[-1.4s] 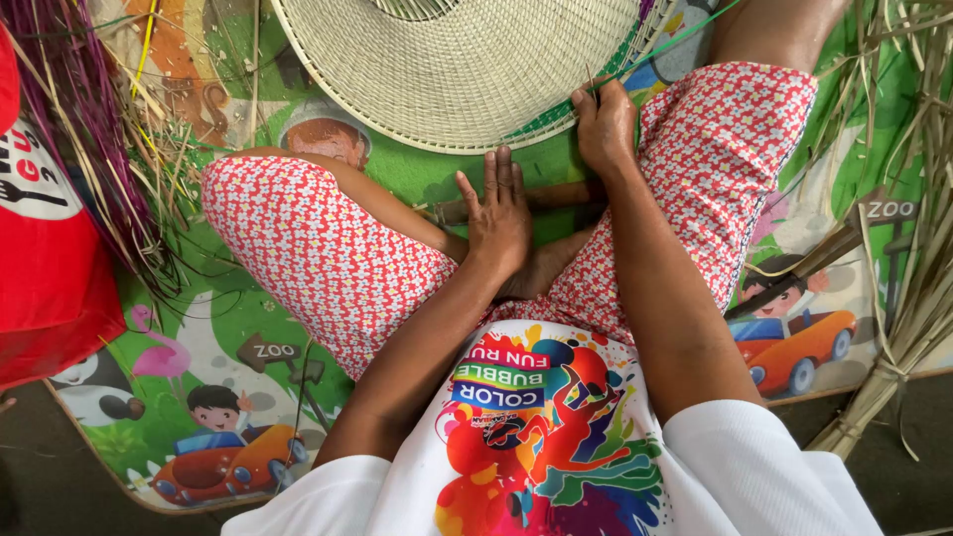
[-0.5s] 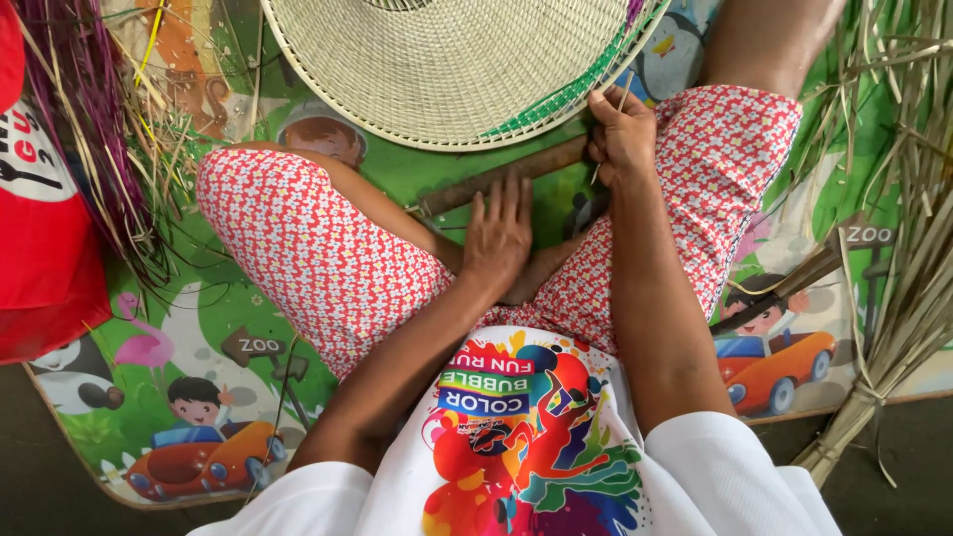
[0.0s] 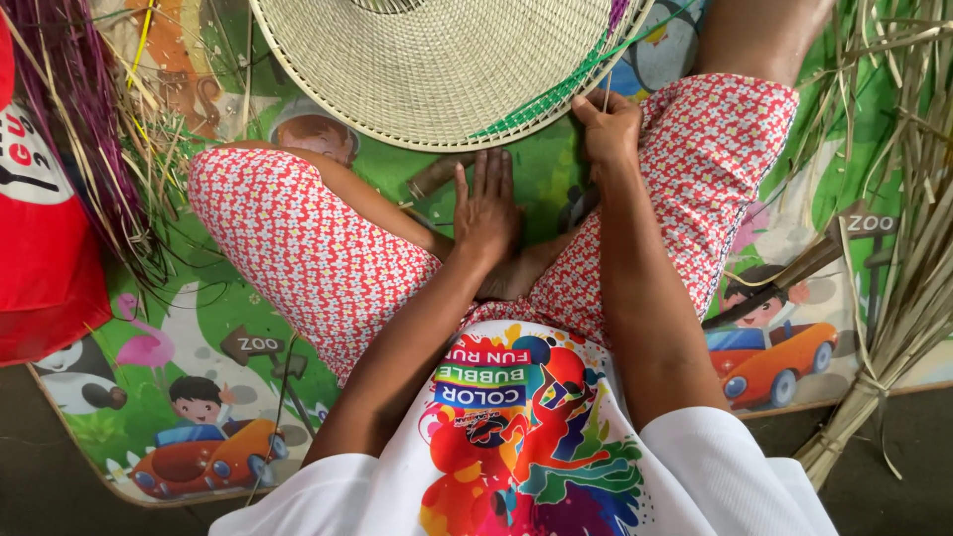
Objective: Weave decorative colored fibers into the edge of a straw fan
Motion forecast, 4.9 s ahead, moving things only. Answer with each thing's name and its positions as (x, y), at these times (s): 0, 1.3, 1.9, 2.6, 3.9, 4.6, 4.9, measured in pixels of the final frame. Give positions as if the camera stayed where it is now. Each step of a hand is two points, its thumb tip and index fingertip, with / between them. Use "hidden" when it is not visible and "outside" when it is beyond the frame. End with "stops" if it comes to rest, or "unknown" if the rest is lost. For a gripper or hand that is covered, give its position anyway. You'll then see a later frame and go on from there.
round woven straw fan: (450, 52) (446, 57) (454, 56) outside stops
short brown wooden stick: (454, 168) (427, 182) (427, 182) (483, 159) (514, 224) stops
short green fiber strand: (643, 36) (539, 105) (520, 127) hidden (502, 128) (500, 50) (435, 83)
thin weaving needle: (608, 98) (593, 69) (631, 75) (682, 83) hidden hidden hidden
left hand: (525, 207)/(506, 154) (491, 117)/(496, 125) (485, 118)/(482, 120) (456, 177)/(456, 176) (481, 100)/(477, 114) (331, 59)/(327, 53) (480, 141)/(478, 158)
right hand: (573, 100)/(578, 101) (578, 75)/(587, 66) (559, 183)/(568, 182) (667, 67)/(662, 96) (523, 129)/(538, 140) (552, 107)/(563, 145) (489, 166)/(506, 189)

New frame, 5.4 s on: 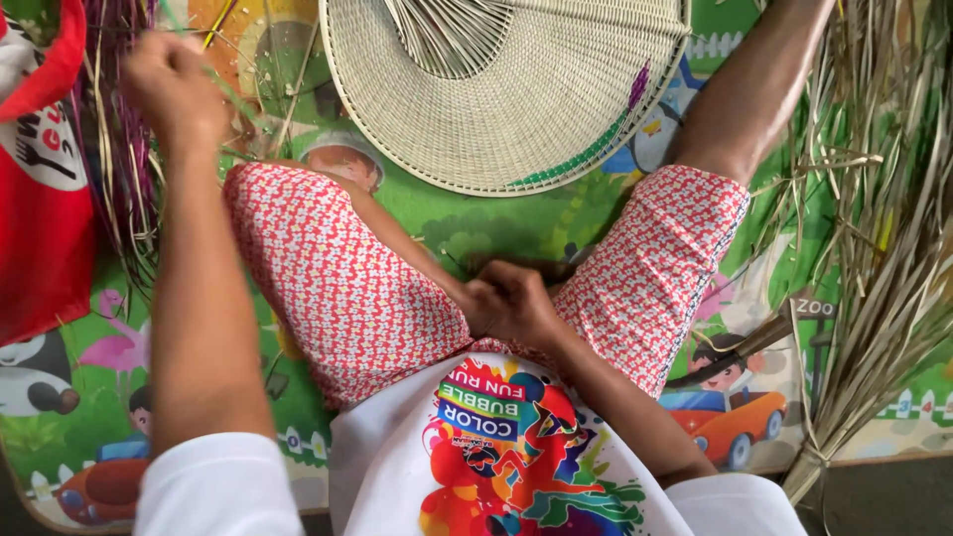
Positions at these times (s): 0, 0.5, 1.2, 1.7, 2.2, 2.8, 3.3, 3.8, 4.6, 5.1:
short green fiber strand: (238, 101) hidden hidden hidden hidden hidden outside stops
left hand: (179, 53)/(196, 48) outside (570, 86)/(566, 75) (320, 30)/(317, 4) (160, 52)/(161, 53) outside (282, 75)/(242, 38) outside outside outside
right hand: (479, 304)/(476, 294) (647, 171)/(628, 173) (660, 110)/(645, 117) (655, 107)/(637, 116) (652, 108)/(634, 117) (649, 106)/(631, 115) (648, 108)/(631, 116) (649, 105)/(632, 112) (647, 116)/(627, 121) (646, 112)/(628, 115)

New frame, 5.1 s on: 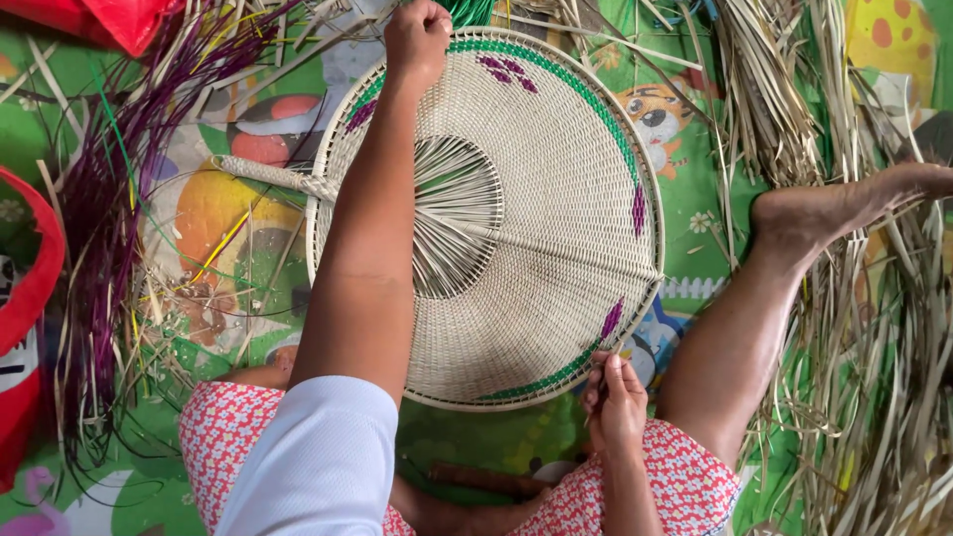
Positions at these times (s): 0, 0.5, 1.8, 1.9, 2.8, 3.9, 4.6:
long green fiber strand: (454, 15) (451, 20) (449, 75) (455, 117) (417, 370) (285, 503) (417, 400)
left hand: (441, 24)/(447, 28) (441, 25)/(443, 30) (481, 132)/(479, 137) (495, 218)/(495, 218) (416, 510)/(413, 507) (187, 533)/outside (371, 534)/outside
right hand: (613, 357)/(596, 355) (613, 356)/(595, 355) (622, 342)/(609, 339) (625, 339)/(625, 335) (428, 518)/(425, 505) (654, 413)/(656, 413) (383, 509)/(371, 483)

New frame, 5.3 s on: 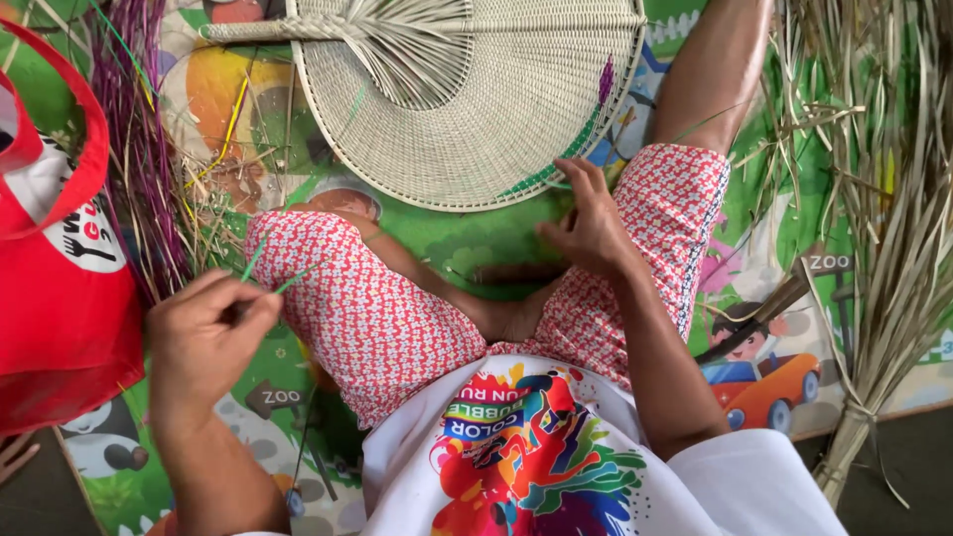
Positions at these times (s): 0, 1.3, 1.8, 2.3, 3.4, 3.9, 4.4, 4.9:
long green fiber strand: (305, 272) (404, 263) (446, 236) (464, 276) (461, 262) (402, 248) (420, 284) (417, 218)
left hand: (288, 300)/(281, 316) (291, 275)/(283, 287) (406, 234)/(413, 215) (453, 269)/(450, 272) (365, 356)/(362, 363) (308, 321)/(309, 321) (396, 303)/(400, 306) (327, 251)/(269, 215)
right hand: (537, 227)/(544, 175) (520, 196)/(519, 200) (470, 238)/(470, 236) (476, 228)/(479, 229) (581, 144)/(581, 151) (588, 134)/(600, 119) (454, 278)/(451, 269) (515, 207)/(519, 217)

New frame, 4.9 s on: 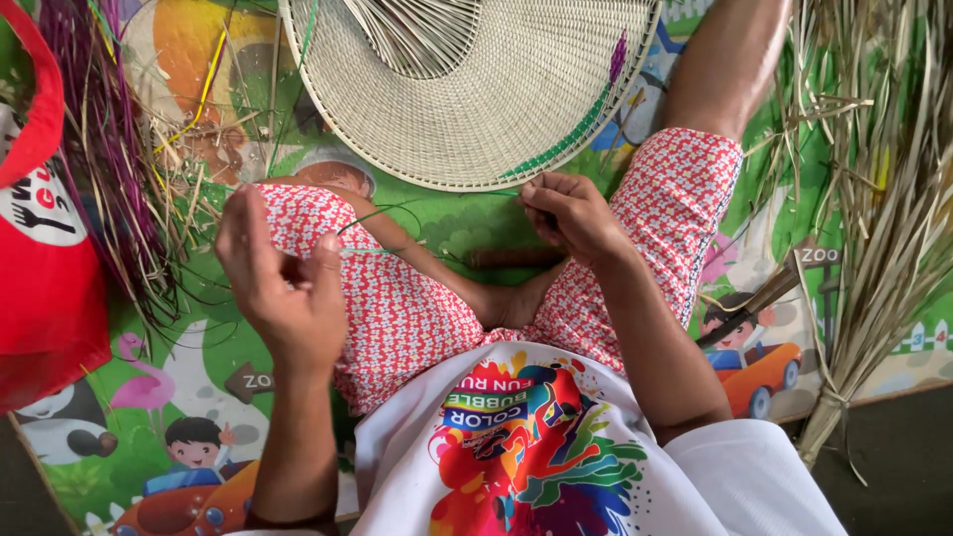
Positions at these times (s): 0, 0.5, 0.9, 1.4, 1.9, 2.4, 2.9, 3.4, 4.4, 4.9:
long green fiber strand: (424, 199) (504, 202) (510, 191) (521, 173) (494, 147) (518, 127) (419, 157) (446, 229) (447, 227) (549, 68)
left hand: (330, 233)/(266, 192) (485, 208)/(482, 210) (460, 214)/(462, 221) (443, 209)/(444, 215) (450, 204)/(454, 205) (483, 210)/(484, 211) (469, 223)/(471, 221) (397, 183)/(393, 202) (318, 150)/(312, 140) (423, 200)/(433, 170)
right hand: (524, 190)/(527, 201) (527, 193)/(528, 200) (568, 165)/(571, 175) (618, 136)/(619, 141) (605, 149)/(597, 160) (498, 192)/(500, 194) (484, 225)/(482, 220) (483, 218)/(479, 220) (505, 232)/(507, 240) (502, 220)/(502, 216)

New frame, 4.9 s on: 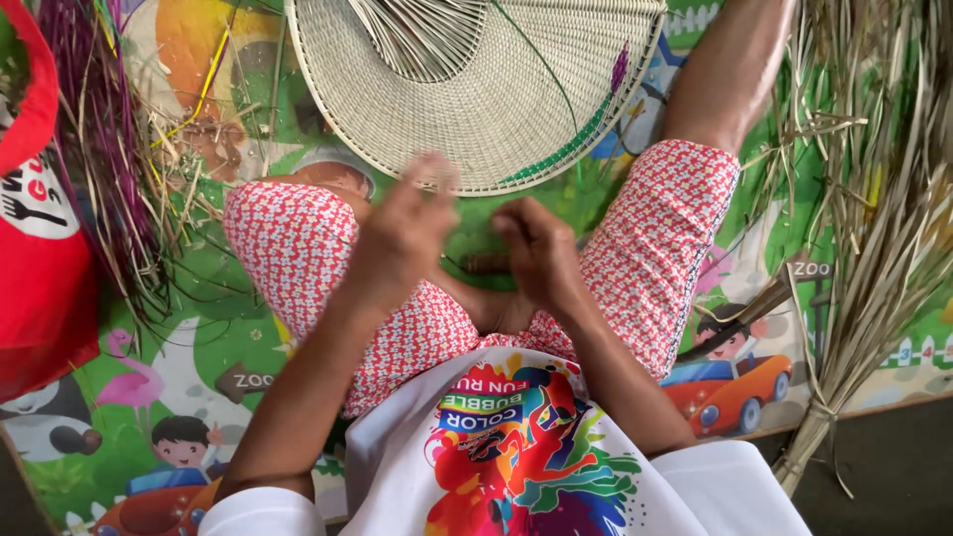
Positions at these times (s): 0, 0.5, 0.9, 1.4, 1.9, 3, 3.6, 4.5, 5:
long green fiber strand: (551, 74) (466, 241) (321, 128) (564, 230) (456, 236) (265, 131) (467, 109) (483, 150) (537, 162)
left hand: (422, 200)/(434, 171) (456, 246)/(448, 253) (425, 249)/(427, 259) (458, 258)/(456, 273) (440, 269)/(434, 297) unknown
right hand: (500, 223)/(500, 220) (495, 228)/(498, 224) (625, 163)/(636, 147) (471, 262)/(465, 258) (489, 196)/(488, 195) (654, 130)/(652, 128) (504, 171)/(513, 171) (591, 163)/(584, 177) (927, 198)/(900, 205)

